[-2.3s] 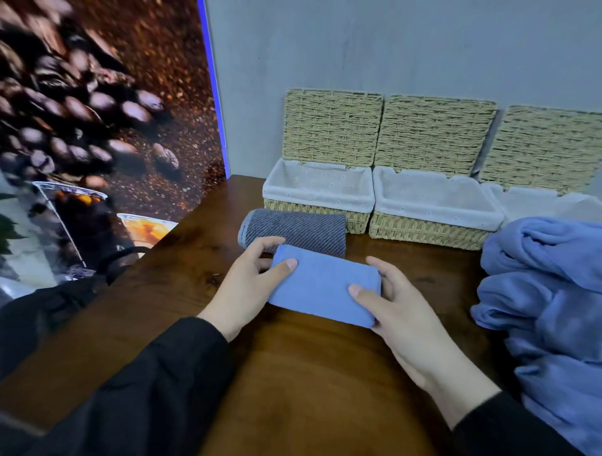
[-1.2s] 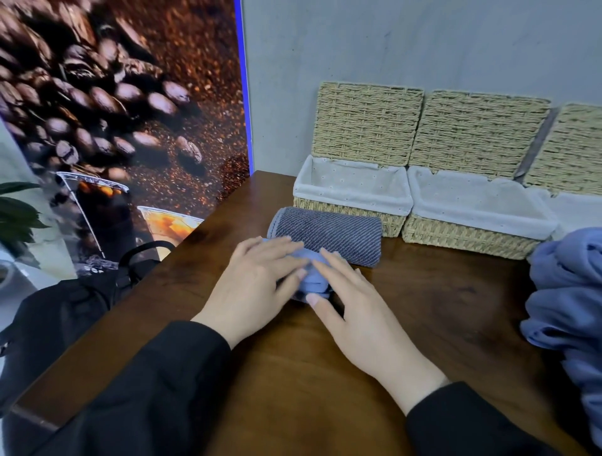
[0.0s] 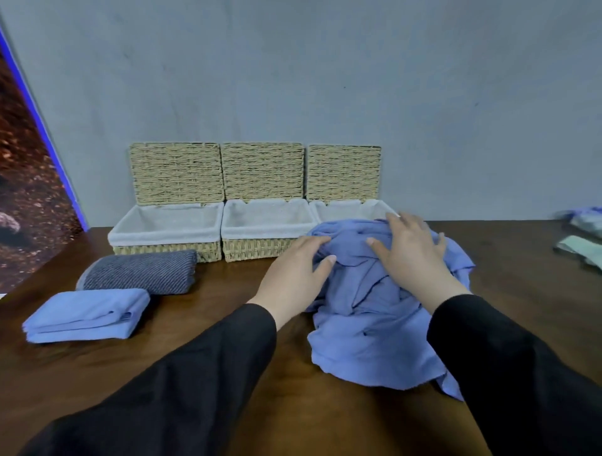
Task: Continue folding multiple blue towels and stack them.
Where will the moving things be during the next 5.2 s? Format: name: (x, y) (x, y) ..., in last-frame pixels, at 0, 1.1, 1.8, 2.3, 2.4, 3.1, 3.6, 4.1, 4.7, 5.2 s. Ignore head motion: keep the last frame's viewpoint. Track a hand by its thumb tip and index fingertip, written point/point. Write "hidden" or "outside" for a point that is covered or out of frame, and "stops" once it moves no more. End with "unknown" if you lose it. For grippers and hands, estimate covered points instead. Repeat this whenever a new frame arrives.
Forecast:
blue Yoga Fitness towel: (356, 249) (211, 207) (248, 301) (222, 307) (224, 312) (239, 295) (226, 269) (237, 268) (244, 292) (235, 276)
left hand: (333, 255)/(330, 234) (190, 189)/(192, 181) (264, 294)/(261, 289) (202, 254)/(205, 266) (207, 254)/(213, 274) (231, 259)/(232, 269) (191, 231)/(171, 219) (204, 226)/(196, 200) (190, 258)/(188, 246) (154, 177)/(153, 200)
right hand: (369, 238)/(389, 215) (262, 165)/(259, 173) (271, 257)/(269, 256) (232, 301)/(238, 277) (240, 301)/(241, 292) (278, 242)/(280, 263) (304, 219)/(294, 223) (310, 169)/(316, 200) (311, 214)/(321, 238) (299, 185)/(308, 204)

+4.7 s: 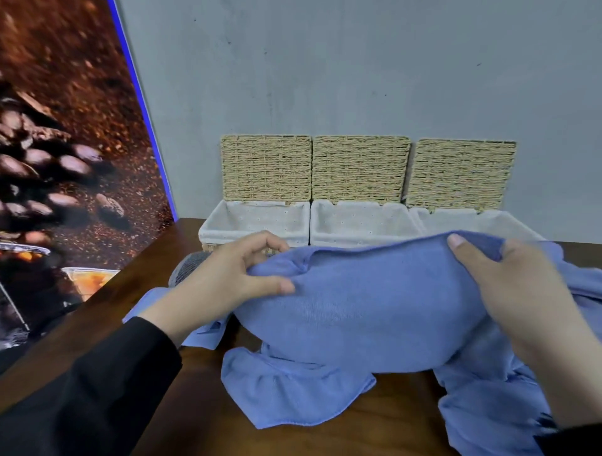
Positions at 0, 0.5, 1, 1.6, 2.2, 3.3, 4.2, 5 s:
blue Yoga Fitness towel: (353, 324) (330, 292) (338, 315) (313, 320) (319, 321) (339, 313) (352, 330) (352, 326)
left hand: (296, 278)/(290, 260) (252, 173)/(249, 199) (335, 344)/(329, 333) (286, 274)/(304, 273) (267, 316)/(293, 299) (342, 345)/(304, 350) (341, 336)/(332, 325) (350, 352)/(356, 353)
right hand: (455, 234)/(470, 270) (424, 191)/(434, 216) (356, 329)/(353, 324) (362, 257)/(360, 240) (359, 335)/(365, 350) (368, 342)/(370, 358) (364, 307)/(434, 333) (361, 355)/(328, 354)

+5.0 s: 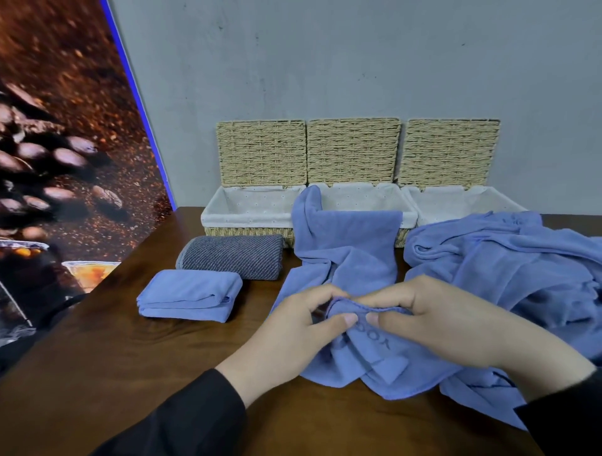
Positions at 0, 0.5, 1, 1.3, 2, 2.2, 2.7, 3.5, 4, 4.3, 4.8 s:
blue Yoga Fitness towel: (353, 287) (346, 284) (347, 195) (338, 301) (331, 312) (330, 313) (329, 312) (336, 313) (303, 328) (317, 331) (324, 338)
left hand: (352, 311)/(357, 311) (236, 248)/(234, 263) (226, 185)/(249, 148) (269, 371)/(271, 365) (273, 380)/(278, 345) (282, 370)/(290, 337) (298, 289)/(298, 291) (289, 257)/(292, 247) (301, 262)/(297, 237) (310, 302)/(294, 297) (316, 325)/(305, 311)
right hand: (362, 310)/(333, 309) (411, 258)/(447, 273) (456, 179)/(453, 171) (387, 377)/(421, 391) (385, 430)/(370, 397) (377, 369)/(355, 339) (351, 319)/(350, 308) (311, 201)/(320, 211) (299, 306)/(312, 308) (326, 303)/(317, 284) (322, 309)/(327, 307)

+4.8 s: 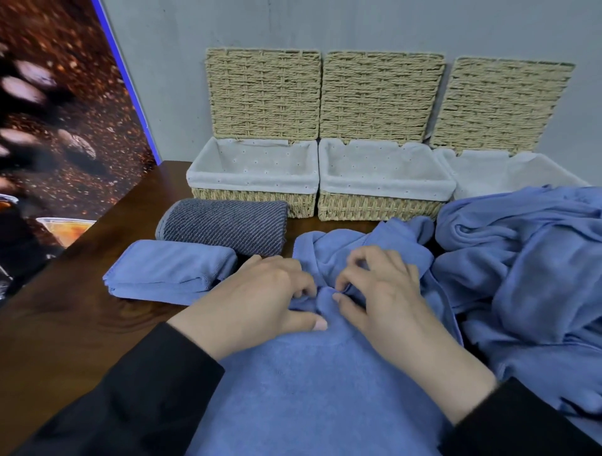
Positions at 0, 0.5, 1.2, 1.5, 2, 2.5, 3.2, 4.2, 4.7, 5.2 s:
blue Yoga Fitness towel: (337, 334) (346, 333) (343, 338) (343, 351) (335, 345) (323, 326) (266, 331) (314, 305) (347, 353) (360, 322)
left hand: (329, 321)/(314, 300) (259, 247)/(276, 249) (232, 404)/(232, 412) (230, 412)/(211, 424) outside/(213, 450) (348, 383)/(315, 405) (204, 290)/(191, 363) outside/(25, 155) outside/(52, 147) outside/(35, 149)
right hand: (336, 297)/(342, 296) (409, 285)/(434, 298) (423, 420)/(420, 432) (448, 426)/(451, 438) outside/(444, 455) outside/(368, 388) (386, 384)/(427, 385) outside unknown

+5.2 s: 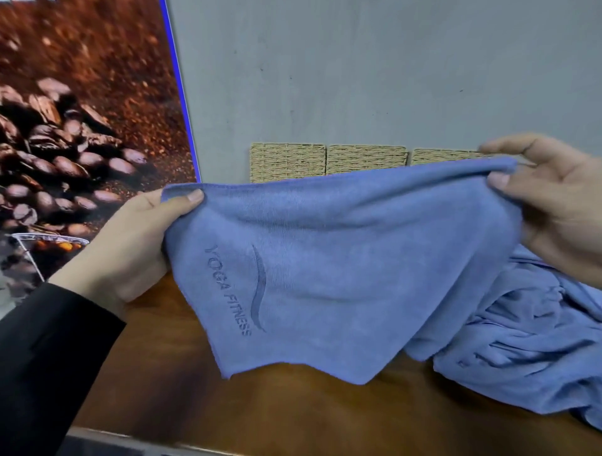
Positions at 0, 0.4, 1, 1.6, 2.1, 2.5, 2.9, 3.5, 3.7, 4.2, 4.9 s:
blue Yoga Fitness towel: (339, 268) (313, 336) (308, 336) (312, 340) (306, 338) (314, 330) (314, 316) (322, 351) (321, 340) (325, 338) (342, 330)
left hand: (200, 197)/(223, 203) (242, 227)/(240, 209) (339, 342)/(346, 318) (347, 353)/(348, 325) (371, 423)/(364, 389) (242, 384)/(268, 358) (222, 343)/(235, 348) (236, 341)/(238, 362) (230, 312)/(223, 333) (262, 318)/(269, 295) (316, 309)/(319, 289)
right hand: (490, 174)/(485, 153) (400, 229)/(400, 200) (371, 389)/(383, 393) (447, 425)/(453, 416) (387, 408)/(387, 411) (388, 401)/(385, 377) (415, 335)/(408, 337) (411, 319)/(402, 321) (393, 289)/(391, 292) (383, 308)/(373, 297) (366, 248)/(358, 225)

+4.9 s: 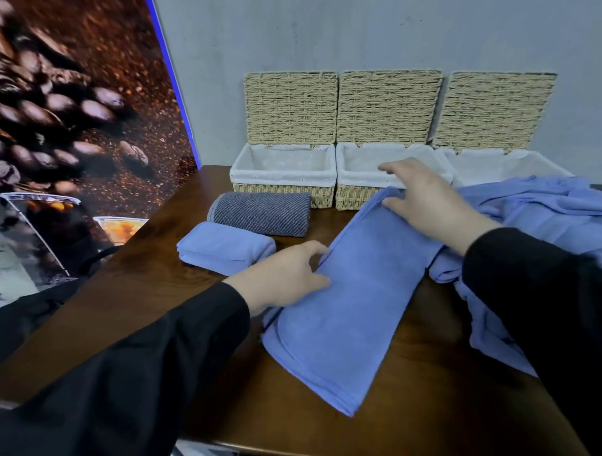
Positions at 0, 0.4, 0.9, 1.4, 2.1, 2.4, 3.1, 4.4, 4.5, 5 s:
blue Yoga Fitness towel: (357, 296) (352, 308) (359, 300) (358, 303) (363, 300) (365, 287) (365, 282) stops
left hand: (328, 275)/(332, 251) (314, 332)/(331, 295) (332, 312)/(344, 283) (333, 335)/(337, 327) (332, 310)/(339, 315) (335, 255)/(339, 253) (361, 279)/(358, 243) (341, 261)/(330, 253) (336, 258)/(332, 240) (355, 304)/(354, 254)
right hand: (388, 201)/(379, 173) (360, 271)/(358, 246) (367, 303)/(356, 274) (406, 384)/(375, 353) (411, 303)/(424, 336) (401, 259)/(427, 279) (373, 282)/(370, 250) (391, 276)/(395, 257) (401, 276)/(391, 265) (370, 304)/(374, 263)

